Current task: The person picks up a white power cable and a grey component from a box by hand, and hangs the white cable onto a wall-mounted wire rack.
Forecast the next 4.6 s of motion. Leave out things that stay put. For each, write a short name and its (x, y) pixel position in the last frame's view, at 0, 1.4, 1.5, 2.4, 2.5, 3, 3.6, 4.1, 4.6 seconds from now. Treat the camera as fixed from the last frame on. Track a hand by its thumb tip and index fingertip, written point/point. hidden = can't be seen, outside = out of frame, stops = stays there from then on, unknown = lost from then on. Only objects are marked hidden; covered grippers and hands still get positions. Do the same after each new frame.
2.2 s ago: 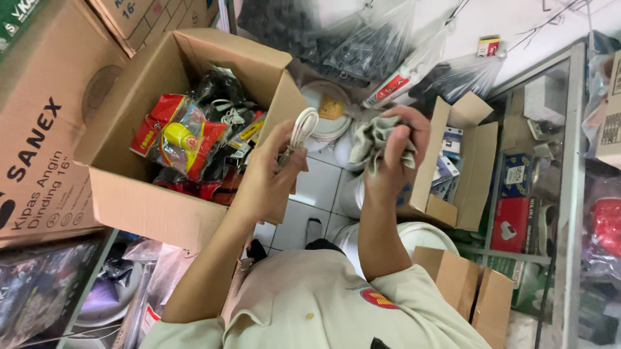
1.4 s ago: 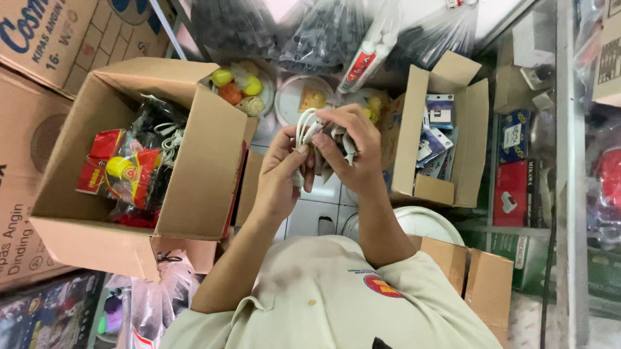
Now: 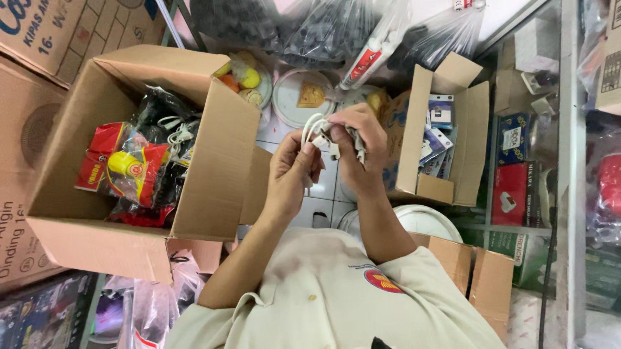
white power cable: (313, 134) (321, 143) (321, 140) (307, 135) (287, 130) (282, 129) (319, 144) (320, 151) (311, 148)
grey cloth: (347, 142) (352, 140) (354, 136) (353, 147) (345, 159) (317, 167) (346, 147) (380, 147) (330, 157)
left hand: (308, 143)/(314, 139) (324, 159)/(318, 151) (321, 157)/(311, 137) (308, 150)/(306, 120) (289, 138)/(304, 121) (285, 141)/(301, 127) (321, 159)/(327, 144) (319, 162)/(333, 141) (308, 164)/(314, 148)
right hand: (334, 126)/(335, 118) (336, 131)/(339, 126) (339, 125)/(343, 121) (349, 133)/(357, 128) (328, 145)/(336, 140) (299, 154)/(307, 147) (335, 125)/(335, 121) (358, 135)/(367, 128) (308, 161)/(313, 138)

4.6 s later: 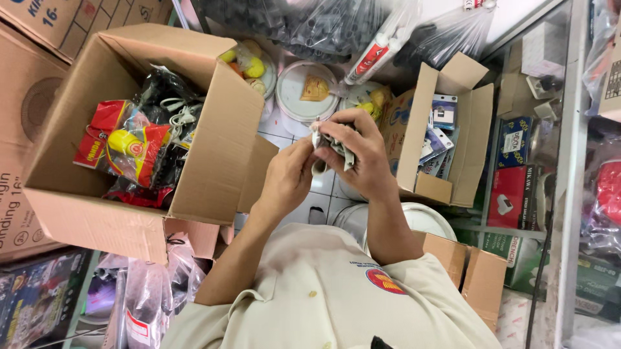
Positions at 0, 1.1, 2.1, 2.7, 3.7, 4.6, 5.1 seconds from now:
white power cable: (317, 139) (316, 132) (324, 138) (328, 159) (472, 54) outside outside
grey cloth: (337, 148) (349, 142) (333, 153) (359, 159) (500, 89) outside outside
left hand: (313, 156)/(321, 139) (310, 152)/(314, 131) (312, 148)/(326, 143) (328, 163)/(329, 145) (524, 44)/(529, 32) outside outside
right hand: (315, 151)/(321, 128) (330, 124)/(335, 121) (343, 131)/(339, 137) (342, 157)/(359, 135) (485, 73)/(508, 53) outside outside

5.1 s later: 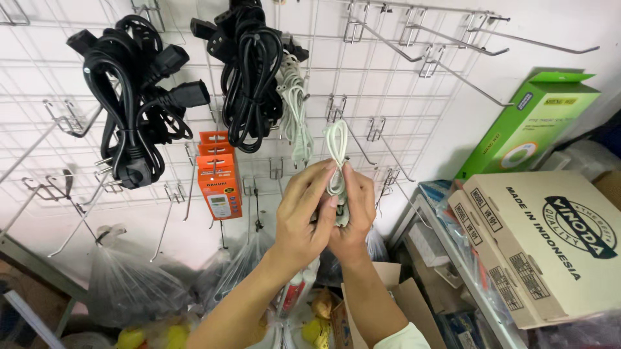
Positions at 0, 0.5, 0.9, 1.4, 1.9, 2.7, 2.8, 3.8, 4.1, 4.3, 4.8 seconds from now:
white power cable: (337, 155) (321, 95) (324, 95) (317, 91) (309, 83) (313, 118) (313, 118) (313, 118) (313, 118) (313, 118) hidden
grey cloth: (340, 211) (316, 152) (317, 141) (311, 134) (314, 174) (319, 240) (304, 253) outside outside outside outside
left hand: (332, 195)/(331, 165) (319, 150)/(315, 112) (317, 150)/(314, 111) (312, 142)/(309, 102) (308, 133)/(301, 92) (319, 246)/(308, 204) (305, 251)/(298, 217) outside outside outside outside
right hand: (326, 193)/(348, 165) (314, 142)/(324, 110) (314, 139)/(325, 107) (312, 139)/(318, 98) (312, 133)/(309, 86) (343, 250)/(314, 216) (330, 273)/(304, 237) outside outside outside outside

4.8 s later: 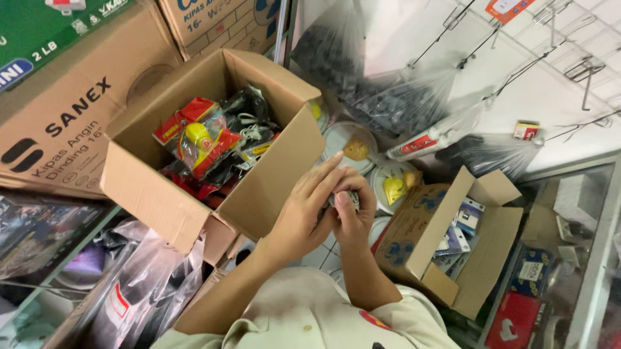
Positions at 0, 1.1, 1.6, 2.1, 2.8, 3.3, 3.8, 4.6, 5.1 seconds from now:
grey cloth: (345, 201) (280, 124) (281, 131) (300, 161) (343, 155) (375, 143) (344, 157) (367, 142) (352, 153)
white power cable: (249, 133) hidden (273, 99) (314, 130) (311, 157) (321, 151) (321, 160) (312, 157) (325, 158)
left hand: (331, 209)/(342, 168) (267, 131)/(268, 127) (262, 86)/(263, 88) (283, 144)/(291, 129) (312, 159)/(320, 155) (319, 167)/(322, 157) (323, 171)/(320, 155) (313, 162)/(313, 153) (322, 163)/(321, 158)
right hand: (341, 195)/(339, 192) (273, 114)/(272, 108) (283, 119)/(282, 115) (302, 136)/(299, 131) (336, 158)/(354, 153) (386, 163)/(396, 140) (335, 156)/(346, 149) (370, 158)/(376, 136) (372, 143)/(368, 136)

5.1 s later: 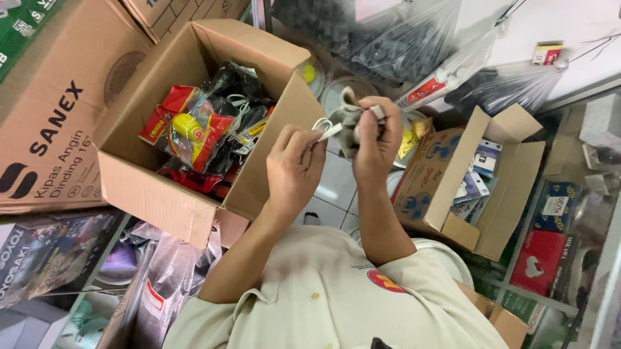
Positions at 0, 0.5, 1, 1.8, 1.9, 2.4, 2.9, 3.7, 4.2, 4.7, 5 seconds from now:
grey cloth: (351, 123) (341, 147) (346, 141) (358, 147) (364, 143) (356, 146) (347, 146) (352, 127) (341, 141) (360, 132) (360, 139)
white power cable: (325, 130) (321, 127) (325, 135) (338, 140) (337, 139) (335, 134) (327, 130) (322, 132) (319, 129) (328, 139) (335, 143)
left hand: (321, 140)/(319, 135) (323, 144)/(322, 138) (325, 142)/(320, 140) (334, 147)/(335, 148) (332, 146)/(333, 147) (329, 142)/(329, 145) (327, 137)/(328, 130) (320, 135)/(319, 133) (320, 137)/(320, 133) (323, 142)/(331, 147) (329, 146)/(337, 143)
right hand: (371, 109)/(366, 102) (338, 129)/(337, 124) (336, 140)/(338, 125) (368, 120)/(370, 113) (356, 134)/(359, 126) (356, 133)/(357, 125) (337, 135)/(336, 129) (345, 116)/(346, 111) (329, 130)/(329, 123) (351, 125)/(355, 121) (349, 126)/(350, 123)

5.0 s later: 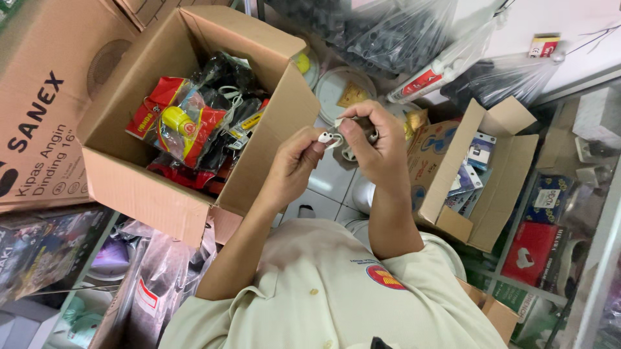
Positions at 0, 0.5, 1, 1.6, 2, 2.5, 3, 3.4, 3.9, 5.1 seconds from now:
grey cloth: (355, 136) (345, 143) (336, 144) (336, 145) (340, 145) (349, 130) (350, 132) (366, 122) (349, 140) (447, 140)
white power cable: (329, 140) (326, 133) (312, 122) (308, 120) (312, 123) (318, 131) (314, 127) (318, 133) (325, 141) (411, 131)
left hand: (323, 143)/(331, 140) (321, 140)/(321, 132) (315, 138)/(312, 127) (312, 135)/(309, 127) (316, 140)/(314, 128) (318, 141)/(314, 128) (314, 137)/(311, 131) (313, 144)/(315, 141) (305, 140)/(319, 118) (402, 146)/(403, 135)
right hand: (344, 122)/(345, 119) (328, 138)/(338, 127) (326, 132)/(330, 125) (320, 130)/(316, 124) (324, 130)/(323, 126) (347, 111)/(347, 106) (371, 116)/(365, 107) (388, 97)/(378, 92) (349, 118)/(346, 112) (477, 118)/(467, 109)

